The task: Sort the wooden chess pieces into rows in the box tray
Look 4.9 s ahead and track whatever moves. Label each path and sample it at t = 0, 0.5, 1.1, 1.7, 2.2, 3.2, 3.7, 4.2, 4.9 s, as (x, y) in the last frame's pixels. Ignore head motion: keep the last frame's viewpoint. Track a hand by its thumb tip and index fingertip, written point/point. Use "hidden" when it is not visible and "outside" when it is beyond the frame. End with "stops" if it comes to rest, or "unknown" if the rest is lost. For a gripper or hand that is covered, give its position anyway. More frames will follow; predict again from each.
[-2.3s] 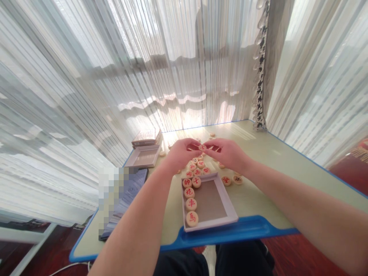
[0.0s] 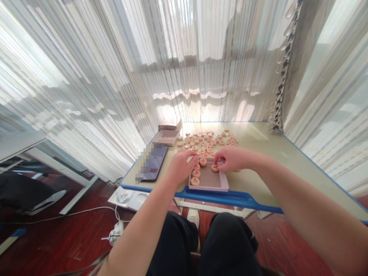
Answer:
round wooden chess piece with red character: (215, 167) (211, 169) (206, 171) (204, 170) stops
right hand: (216, 170)/(216, 168) (213, 171)/(213, 168) (207, 172)/(212, 172) (207, 172)/(211, 171) (207, 171)/(210, 170) (204, 164)/(202, 163) (208, 167)/(204, 167) (206, 171)/(203, 175) (208, 166)/(204, 166)

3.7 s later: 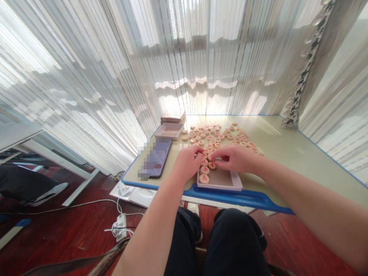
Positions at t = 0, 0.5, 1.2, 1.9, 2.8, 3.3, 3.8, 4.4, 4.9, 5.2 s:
left hand: (199, 155)/(205, 153) (199, 154)/(204, 153) (199, 154)/(204, 153) (200, 153)/(203, 153) (202, 150)/(204, 154) (202, 148)/(205, 153) (200, 141)/(204, 149) stops
right hand: (217, 163)/(213, 162) (216, 167)/(212, 171) (218, 162)/(213, 162) (227, 145)/(224, 145) (224, 147)/(223, 148) (219, 146)/(218, 148) (218, 144)/(217, 150) (218, 147)/(216, 149) (217, 149)/(215, 149) (216, 151)/(216, 149)

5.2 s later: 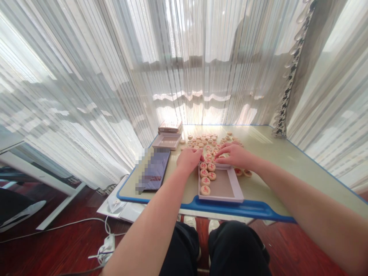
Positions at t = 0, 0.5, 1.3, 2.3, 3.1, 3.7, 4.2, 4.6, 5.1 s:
round wooden chess piece with red character: hidden hidden (205, 149) (214, 152) (218, 156) (220, 159) (221, 166) (214, 173) (214, 173)
left hand: (202, 150)/(203, 161) (204, 149)/(203, 158) (208, 147)/(205, 154) (214, 156)/(215, 151) (220, 163)/(216, 153) (218, 165)/(218, 156) (216, 169)/(220, 161) (209, 165)/(214, 164) (207, 167)/(213, 169)
right hand: (216, 161)/(215, 159) (216, 157)/(217, 157) (217, 161)/(218, 159) (217, 153)/(214, 150) (223, 159)/(221, 155) (224, 166)/(221, 157) (222, 172)/(221, 166) (218, 179)/(217, 173) (216, 177)/(215, 173)

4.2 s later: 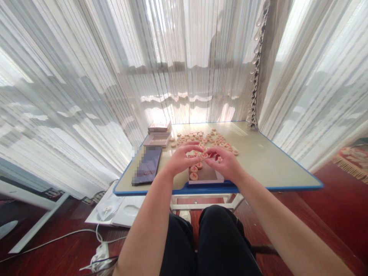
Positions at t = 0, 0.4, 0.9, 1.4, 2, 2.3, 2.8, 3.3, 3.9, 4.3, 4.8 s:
round wooden chess piece with red character: (205, 156) (200, 163) (200, 163) (199, 165) stops
left hand: (201, 158)/(204, 152) (195, 157)/(200, 155) (194, 159)/(199, 160) (193, 160)/(199, 165) (188, 149)/(191, 154) (188, 147)/(192, 153) (189, 144)/(192, 155) (187, 143)/(190, 155) (194, 131)/(194, 136) (196, 146)/(196, 148) (197, 149)/(196, 149)
right hand: (206, 161)/(205, 156) (204, 167)/(203, 163) (202, 166)/(201, 163) (202, 165)/(200, 164) (213, 152)/(212, 148) (214, 153)/(212, 153) (210, 156)/(208, 157) (209, 153)/(207, 152) (204, 145)/(202, 144) (203, 148)/(206, 151) (204, 150)/(205, 151)

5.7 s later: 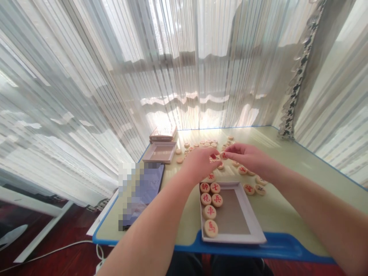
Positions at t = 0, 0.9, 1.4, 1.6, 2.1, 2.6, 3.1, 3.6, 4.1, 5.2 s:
round wooden chess piece with red character: hidden (212, 163) (212, 163) (209, 166) (214, 158) (224, 146) (226, 148) (224, 147) (226, 147) (255, 188)
round wooden chess piece with red character: (223, 155) (229, 166) (229, 167) (229, 166) (232, 167) (232, 167) (232, 167) (232, 167) (232, 167) hidden
left hand: (220, 162)/(219, 156) (212, 169)/(209, 167) (206, 171)/(210, 170) (209, 170)/(211, 168) (219, 165)/(219, 150) (218, 155)/(221, 144) (222, 151)/(222, 147) (221, 152)/(222, 147) (221, 151)/(221, 145) (229, 201)/(230, 185)
right hand: (224, 154)/(224, 157) (230, 164)/(232, 167) (229, 163)/(228, 165) (228, 163)/(227, 165) (223, 157)/(221, 162) (227, 149)/(226, 147) (226, 151)/(225, 145) (226, 153)/(222, 145) (229, 151)/(223, 144) (261, 197)/(251, 178)

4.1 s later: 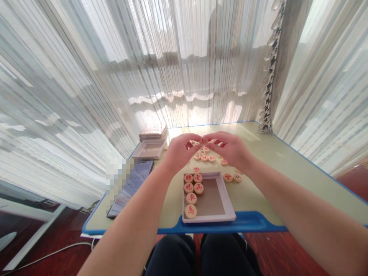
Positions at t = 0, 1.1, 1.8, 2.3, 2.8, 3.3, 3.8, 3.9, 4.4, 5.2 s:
round wooden chess piece with red character: (204, 141) (219, 171) (206, 205) (204, 203) (203, 201) stops
left hand: (201, 145)/(202, 140) (197, 185)/(201, 172) (192, 208)/(193, 196) (190, 205)/(196, 202) (189, 206)/(195, 202) (189, 208)/(194, 200) (189, 207)/(193, 202) (188, 206)/(193, 201) (185, 200)/(189, 195) (191, 142)/(194, 144)
right hand: (207, 145)/(202, 139) (225, 180)/(221, 166) (207, 213)/(209, 200) (210, 205)/(209, 202) (213, 205)/(207, 201) (212, 206)/(206, 203) (212, 208)/(206, 205) (212, 208)/(206, 205) (215, 207)/(208, 204) (208, 162)/(203, 160)

